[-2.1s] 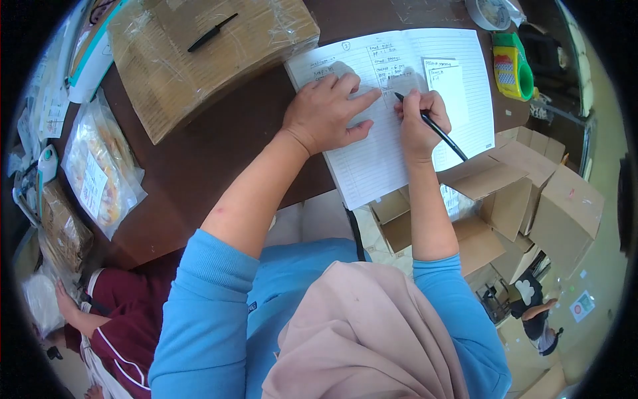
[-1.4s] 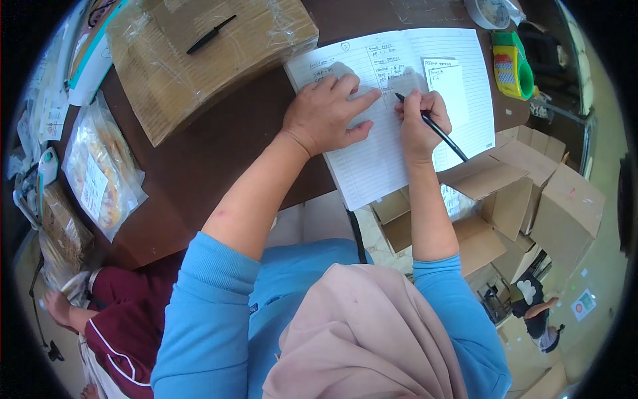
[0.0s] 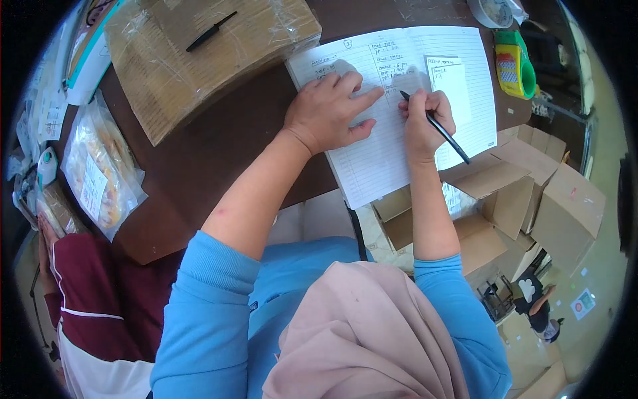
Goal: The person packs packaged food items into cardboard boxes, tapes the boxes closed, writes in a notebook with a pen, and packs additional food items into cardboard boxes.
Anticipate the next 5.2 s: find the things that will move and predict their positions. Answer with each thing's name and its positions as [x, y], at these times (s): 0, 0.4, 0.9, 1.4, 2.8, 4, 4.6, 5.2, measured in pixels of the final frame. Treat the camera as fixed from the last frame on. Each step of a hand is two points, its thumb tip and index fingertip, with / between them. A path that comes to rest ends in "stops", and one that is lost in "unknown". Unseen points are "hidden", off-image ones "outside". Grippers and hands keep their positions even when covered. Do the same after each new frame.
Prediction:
black pen: [435, 126] [432, 122] [435, 125] [435, 126] [464, 122] [462, 98] [433, 73] [436, 93]
open lined notebook: [393, 111] [393, 111] [393, 111] [393, 111] [393, 111] [409, 79] stops
left hand: [368, 119]/[380, 93] [367, 118]/[380, 93] [367, 120]/[380, 93] [367, 120]/[380, 93] [330, 157]/[301, 130] [322, 94]/[303, 85] [239, 196]/[214, 175] [326, 214]/[275, 143]
right hand: [415, 91]/[420, 111] [413, 89]/[418, 110] [415, 90]/[420, 110] [417, 89]/[421, 110] [473, 125]/[474, 104] [471, 109]/[479, 85] [440, 111]/[442, 84] [336, 244]/[327, 226]

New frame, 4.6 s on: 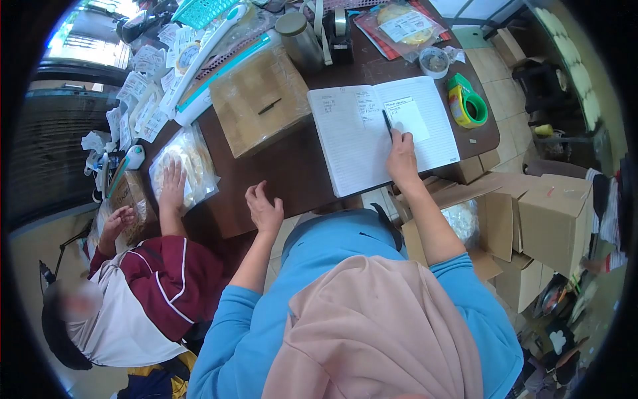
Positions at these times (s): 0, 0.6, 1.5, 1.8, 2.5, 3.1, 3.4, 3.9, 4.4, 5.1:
black pen: [388, 124] [392, 136] [392, 136] [392, 136] [392, 136] [392, 136] [392, 136] [392, 136] [371, 122] [361, 150]
black pen cap: [269, 107] [269, 107] [269, 107] [269, 107] [269, 107] [269, 107] [269, 107] [274, 104] [299, 128] [340, 150]
small white paper scrap: hidden hidden [289, 195] [285, 210] [325, 132] [355, 79] [325, 74] hidden hidden hidden
left hand: [275, 198]/[264, 182] [312, 192]/[292, 157] [281, 193]/[285, 192] [273, 206]/[287, 202] [278, 190]/[289, 192] [276, 216]/[266, 205] [277, 221]/[259, 204] [273, 115]/[266, 102] [300, 131]/[299, 125] [340, 149]/[340, 141]
right hand: [396, 147]/[395, 129] [316, 208]/[309, 193] [294, 204]/[283, 186] [292, 217]/[281, 203] [287, 194]/[292, 189] [344, 78]/[354, 85] [325, 77]/[323, 67] [400, 124]/[408, 123] [378, 135]/[380, 128] [381, 150]/[378, 147]

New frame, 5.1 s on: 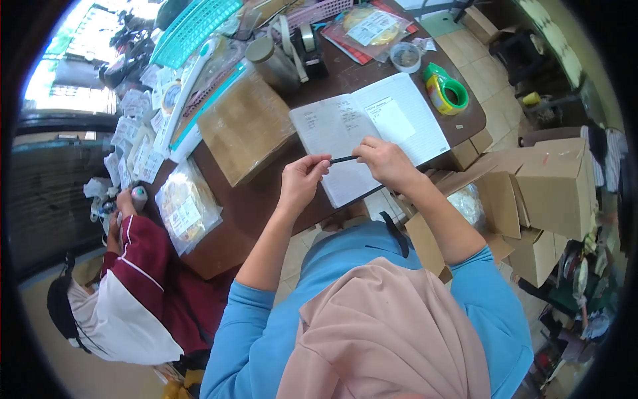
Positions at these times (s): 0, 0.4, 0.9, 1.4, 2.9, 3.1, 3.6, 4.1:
black pen: [349, 159] [385, 136] stops
black pen cap: [330, 162] [375, 121] stops
small plastic-wrapped pizza: [372, 29] [372, 29] [370, 29] [365, 31] [371, 277] [368, 277] [365, 273] [394, 160]
left hand: [327, 161]/[326, 153] [288, 180]/[276, 171] [291, 194]/[272, 178] [290, 194]/[273, 178] [332, 256]/[361, 248] [328, 254]/[353, 242] [328, 254]/[346, 246] [289, 229]/[296, 221]
right hand: [366, 155]/[363, 152] [385, 116]/[387, 115] [378, 55]/[373, 57] [414, 12]/[405, 11] [404, 327]/[402, 323] [414, 328]/[412, 303] [381, 293]/[386, 268] [414, 173]/[416, 156]

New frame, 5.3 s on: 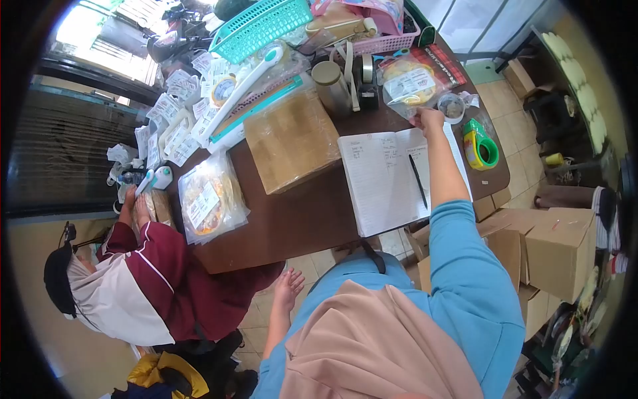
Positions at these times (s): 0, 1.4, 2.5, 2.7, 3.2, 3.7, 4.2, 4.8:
left hand: [287, 271]/[293, 268] [251, 251]/[253, 245] [379, 284]/[382, 278] [379, 295]/[376, 287] [336, 327]/[331, 322] [319, 340]/[321, 339] [361, 346]/[365, 345] [353, 341]/[351, 345]
right hand: [419, 108]/[418, 108] [431, 361]/[391, 349] [485, 373]/[485, 369] [488, 347]/[485, 346] [366, 361]/[362, 351] [330, 353]/[331, 347] [333, 320]/[337, 317] [341, 327]/[342, 319]

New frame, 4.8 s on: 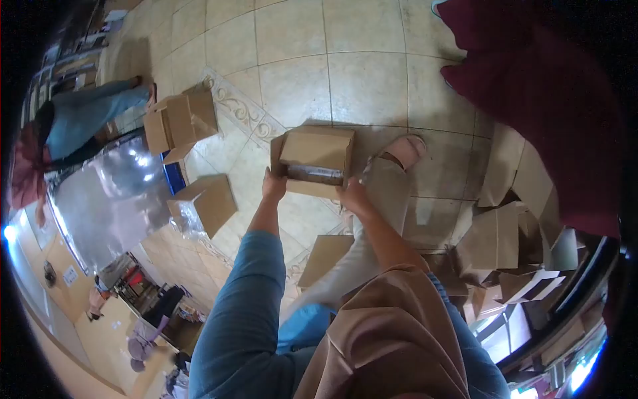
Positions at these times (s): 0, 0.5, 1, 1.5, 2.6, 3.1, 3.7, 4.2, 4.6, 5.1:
open cardboard box of packaged pizzas: [314, 163] [316, 165] [375, 298] [548, 388] [550, 352] [543, 342] [543, 342] [543, 342] [543, 342] [549, 335]
left hand: [284, 175]/[274, 166] [275, 169]/[271, 169] [230, 344]/[195, 326] unknown
right hand: [335, 185]/[346, 182] [354, 180]/[360, 187] [464, 391]/[462, 380] unknown

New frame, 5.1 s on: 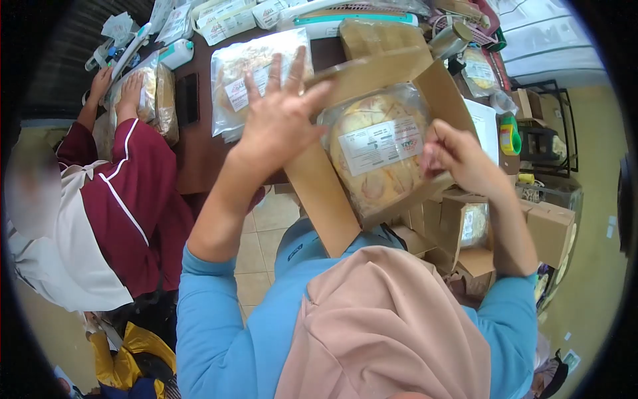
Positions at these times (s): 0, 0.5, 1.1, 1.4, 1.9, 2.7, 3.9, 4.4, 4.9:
open cardboard box of packaged pizzas: [379, 150] [378, 155] [373, 152] [376, 148] [380, 142] [371, 141] [354, 138] [352, 136] [351, 145]
left hand: [324, 133]/[334, 91] [384, 204]/[387, 166] [411, 253]/[407, 233] [409, 254]/[404, 234] [409, 252]/[405, 233] [417, 207]/[414, 178] [411, 100]/[409, 92] [415, 90]/[410, 92] [412, 98]/[407, 91]
right hand: [429, 149]/[435, 153] [473, 189]/[473, 190] [461, 145]/[462, 146] [340, 122]/[339, 118] [325, 115]/[328, 114] [426, 86]/[427, 86] [456, 85]/[455, 86] [445, 89]/[446, 88] [447, 99]/[449, 98]

